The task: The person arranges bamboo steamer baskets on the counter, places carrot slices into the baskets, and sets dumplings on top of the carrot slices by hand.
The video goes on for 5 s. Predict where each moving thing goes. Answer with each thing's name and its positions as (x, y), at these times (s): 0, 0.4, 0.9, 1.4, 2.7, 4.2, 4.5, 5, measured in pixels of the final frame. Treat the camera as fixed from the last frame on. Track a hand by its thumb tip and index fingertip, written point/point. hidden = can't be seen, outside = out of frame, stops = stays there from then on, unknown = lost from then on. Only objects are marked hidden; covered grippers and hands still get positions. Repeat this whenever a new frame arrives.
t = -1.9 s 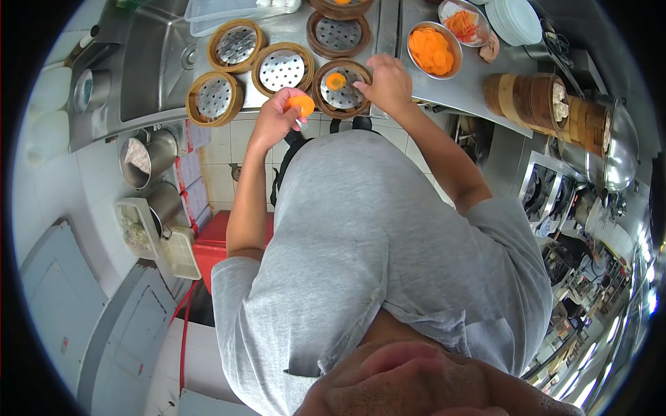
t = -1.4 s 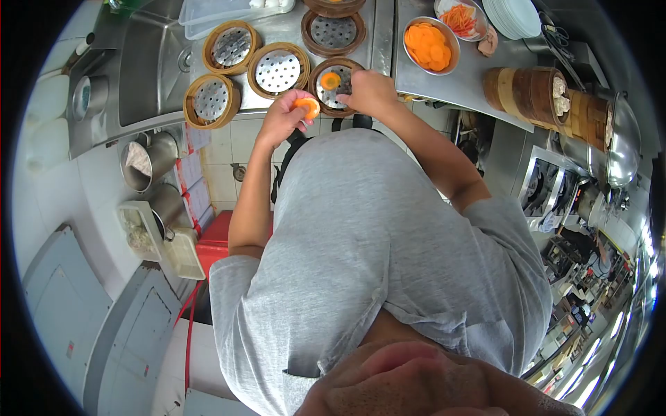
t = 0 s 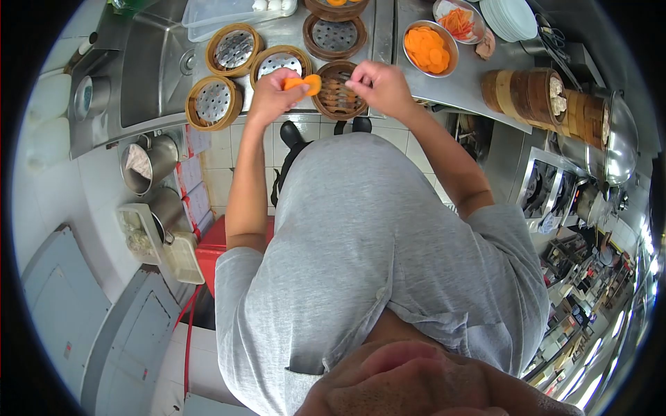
dark bamboo steamer basket with carrot slices: (336, 5) (336, 5) (336, 5) (336, 5) (336, 5) (347, 87) (349, 84) (351, 80)
dark bamboo steamer basket: (335, 34) (335, 34) (335, 34) (335, 34) (335, 34) (336, 33) (335, 32) (335, 5)
small stack of carrot slices: (302, 84) (298, 84) (299, 81) (304, 91) (341, 102) hidden hidden hidden
round carrot slice: (312, 84) (308, 83) (346, 81) (336, 83) (356, 87) hidden hidden hidden
left hand: (309, 86)/(302, 85) (304, 85)/(298, 84) (315, 83)/(308, 81) (310, 89)/(309, 85) (337, 88)/(337, 78) (316, 30)/(308, 23) (314, 47)/(310, 40) (310, 28)/(307, 14)
right hand: (348, 87)/(357, 81) (343, 109)/(345, 91) (344, 77)/(344, 75) (340, 78)/(340, 71) (374, 66)/(376, 63) (367, 122)/(369, 110) (372, 120)/(371, 107) (372, 117)/(372, 104)

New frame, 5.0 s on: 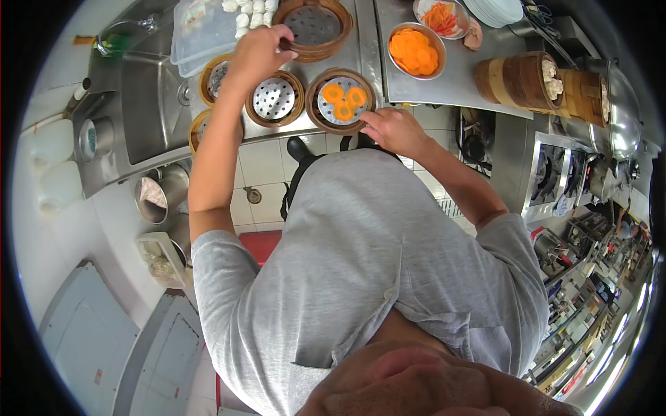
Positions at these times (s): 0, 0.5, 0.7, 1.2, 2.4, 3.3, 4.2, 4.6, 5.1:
dark bamboo steamer basket: (340, 104) (330, 60) (333, 72) (335, 76) hidden hidden hidden hidden hidden
dark bamboo steamer basket with carrot slices: (340, 100) (330, 50) (334, 64) (334, 70) hidden hidden hidden hidden hidden
dark bamboo steamer basket: (312, 26) (287, 12) (324, 30) (338, 43) (324, 48) stops
small stack of carrot slices: hidden hidden hidden (404, 45) (335, 52) (290, 64) (307, 61) stops
round carrot slice: hidden hidden hidden hidden (347, 51) (316, 43) stops
left hand: (292, 54)/(286, 40) (269, 56)/(259, 39) (303, 66)/(296, 50) (312, 75)/(308, 60) (322, 59)/(324, 49) (281, 70)/(285, 60) (305, 64)/(305, 54) stops
right hand: (366, 132)/(365, 119) (350, 78)/(350, 64) (351, 83)/(349, 69) (406, 50)/(408, 39) (368, 46)/(359, 46) (318, 54)/(313, 52) (328, 59)/(320, 58) (325, 59)/(318, 57) (329, 57)/(326, 58)

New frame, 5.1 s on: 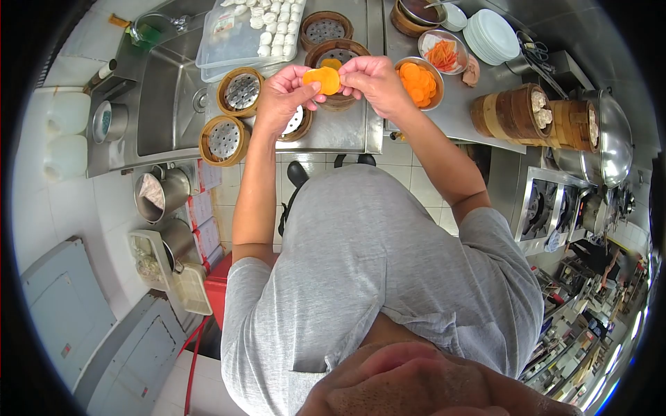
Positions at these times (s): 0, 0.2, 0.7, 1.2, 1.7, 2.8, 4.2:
light bamboo steamer basket: (291, 121) (291, 121) (291, 121) (291, 121) (291, 121) (291, 121) (325, 60)
perforated metal steamer liner: (292, 121) (292, 121) (292, 121) (292, 121) (292, 121) (292, 121) (327, 59)
small stack of carrot slices: (322, 80) (323, 81) (289, 80) (288, 80) (291, 85) (273, 79) (437, 76)
round carrot slice: hidden (332, 80) (350, 57) hidden hidden hidden hidden
left hand: (317, 83)/(317, 75) (316, 84)/(316, 76) (284, 84)/(283, 76) (281, 85)/(280, 77) (285, 89)/(284, 81) (276, 80)/(274, 77) (315, 99)/(318, 94)
right hand: (340, 77)/(336, 78) (342, 75)/(340, 76) (363, 64)/(364, 57) (334, 67)/(345, 59) (333, 60)/(344, 55) (341, 85)/(338, 78) (441, 79)/(440, 77)

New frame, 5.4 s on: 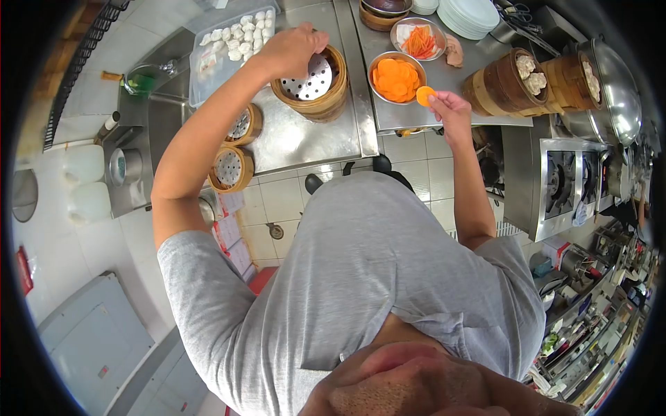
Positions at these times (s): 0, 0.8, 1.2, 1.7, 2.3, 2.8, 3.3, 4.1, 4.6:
small stack of carrot slices: (426, 96) (349, 54) (301, 69) stops
small stack of carrot slices: hidden hidden hidden hidden (389, 69) (305, 65) (272, 80) (242, 79) (230, 99)
round carrot slice: hidden hidden hidden hidden hidden (322, 62) (322, 82) stops
round carrot slice: hidden hidden hidden hidden hidden hidden hidden (288, 79) (293, 92)
left hand: (301, 71)/(314, 49) (322, 116)/(308, 86) (326, 124)/(307, 85) (328, 123)/(319, 100) (358, 78)/(353, 68) (303, 67)/(304, 69) (274, 81)/(273, 84) (243, 81)/(245, 81) (229, 101)/(232, 102)
right hand: (429, 98)/(429, 94) (356, 56)/(354, 52) (313, 70)/(304, 64) (408, 86)/(410, 77) (394, 72)/(394, 65) (324, 55)/(325, 52) (305, 67)/(307, 60) (294, 75)/(302, 72) (301, 73)/(311, 68)

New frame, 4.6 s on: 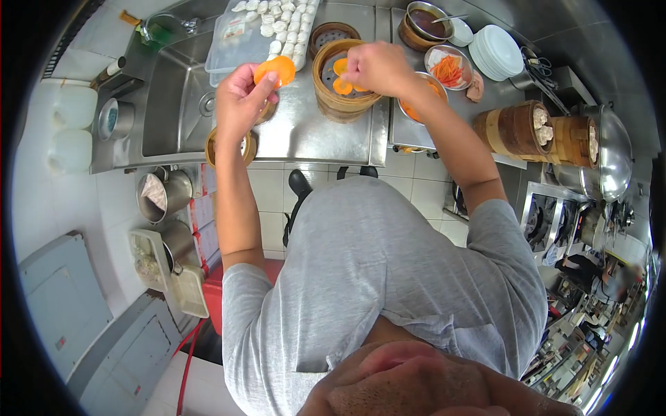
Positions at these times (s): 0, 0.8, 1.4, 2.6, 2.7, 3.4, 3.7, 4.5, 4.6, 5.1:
dark bamboo steamer basket: (333, 35) (363, 16) (356, 62) stops
small stack of carrot slices: (275, 72) (233, 115) (267, 87) (326, 84) (330, 83) (310, 81) (337, 67) stops
round carrot slice: hidden hidden hidden (348, 86) (344, 87) (345, 47) stops
round carrot slice: hidden hidden hidden hidden hidden hidden hidden (412, 88) (423, 82) (364, 64)
left hand: (274, 74)/(275, 76) (226, 114)/(231, 111) (262, 90)/(267, 87) (330, 94)/(329, 83) (334, 94)/(331, 83) (305, 89)/(302, 86) (335, 68)/(331, 63) (334, 64)/(326, 55) (335, 62)/(328, 51) (329, 53)/(324, 45)
right hand: (350, 69)/(359, 68) (380, 35)/(378, 26) (388, 95)/(385, 81) (364, 84)/(369, 77) (361, 87)/(365, 79) (357, 39)/(355, 32) (381, 27)/(385, 22) (424, 92)/(429, 89) (430, 84)/(434, 82) (378, 57)/(377, 52)

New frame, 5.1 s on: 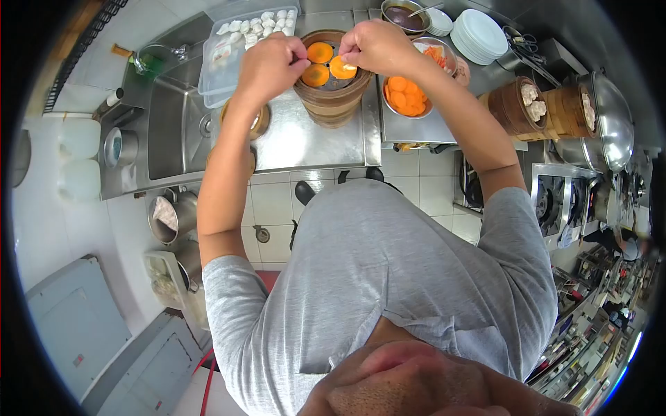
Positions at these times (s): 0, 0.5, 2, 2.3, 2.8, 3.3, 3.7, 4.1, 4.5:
light bamboo steamer basket: (259, 120) (245, 114) (327, 47) stops
small stack of carrot slices: hidden hidden (410, 81) (344, 81) (285, 97) (302, 72) (297, 60) (273, 55) (295, 53)
round carrot slice: hidden hidden hidden hidden hidden hidden (317, 46) (348, 57) hidden
left hand: (302, 62)/(296, 55) (257, 134)/(249, 125) (374, 86)/(375, 56) (330, 85)/(338, 71) (275, 99)/(281, 85) (288, 75)/(297, 57) (279, 61)/(290, 47) (260, 57)/(268, 43) (281, 53)/(289, 41)
right hand: (348, 57)/(347, 53) (407, 54)/(409, 51) (422, 80)/(423, 75) (362, 71)/(362, 63) (327, 26)/(327, 17) (322, 65)/(332, 58) (332, 43)/(343, 38) (358, 46)/(363, 37) (315, 50)/(327, 43)

